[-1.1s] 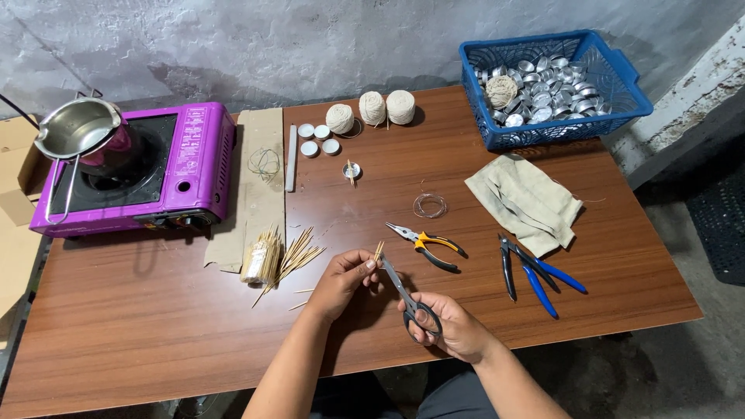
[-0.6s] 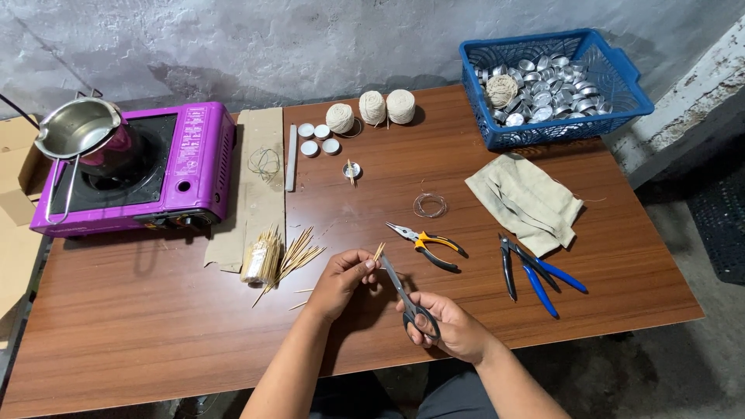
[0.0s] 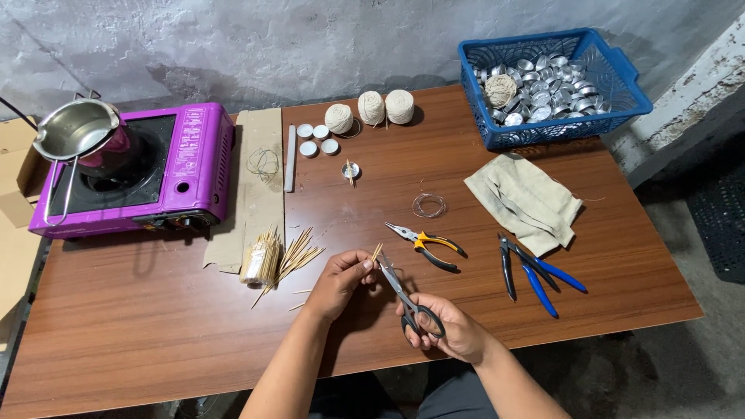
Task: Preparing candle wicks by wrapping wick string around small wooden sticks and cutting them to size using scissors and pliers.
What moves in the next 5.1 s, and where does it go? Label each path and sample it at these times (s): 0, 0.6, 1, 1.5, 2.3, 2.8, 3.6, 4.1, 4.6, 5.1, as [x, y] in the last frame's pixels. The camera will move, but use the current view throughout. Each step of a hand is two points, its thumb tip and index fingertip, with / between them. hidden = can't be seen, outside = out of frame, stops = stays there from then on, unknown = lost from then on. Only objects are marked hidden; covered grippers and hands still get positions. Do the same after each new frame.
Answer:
black-handled scissors: [406, 299] [406, 298] [405, 298] [427, 296] [572, 228] stops
small wooden sticks with wick string: [376, 253] [377, 253] [376, 253] [373, 249] [384, 252] [384, 253] [393, 256] stops
left hand: [372, 263]/[378, 269] [374, 263]/[379, 270] [373, 263]/[378, 270] [369, 259]/[372, 260] [375, 262]/[375, 261] [374, 264]/[376, 262] [383, 263]/[383, 264] [386, 265]/[384, 268] [386, 265]/[384, 268] [390, 270]/[393, 263]
right hand: [418, 316]/[400, 315] [416, 315]/[400, 314] [414, 317]/[400, 313] [427, 309]/[418, 291] [579, 245]/[581, 232] [582, 246]/[580, 236] [389, 264]/[386, 260] [391, 264]/[387, 262] [398, 260]/[392, 254] [401, 258]/[395, 257]

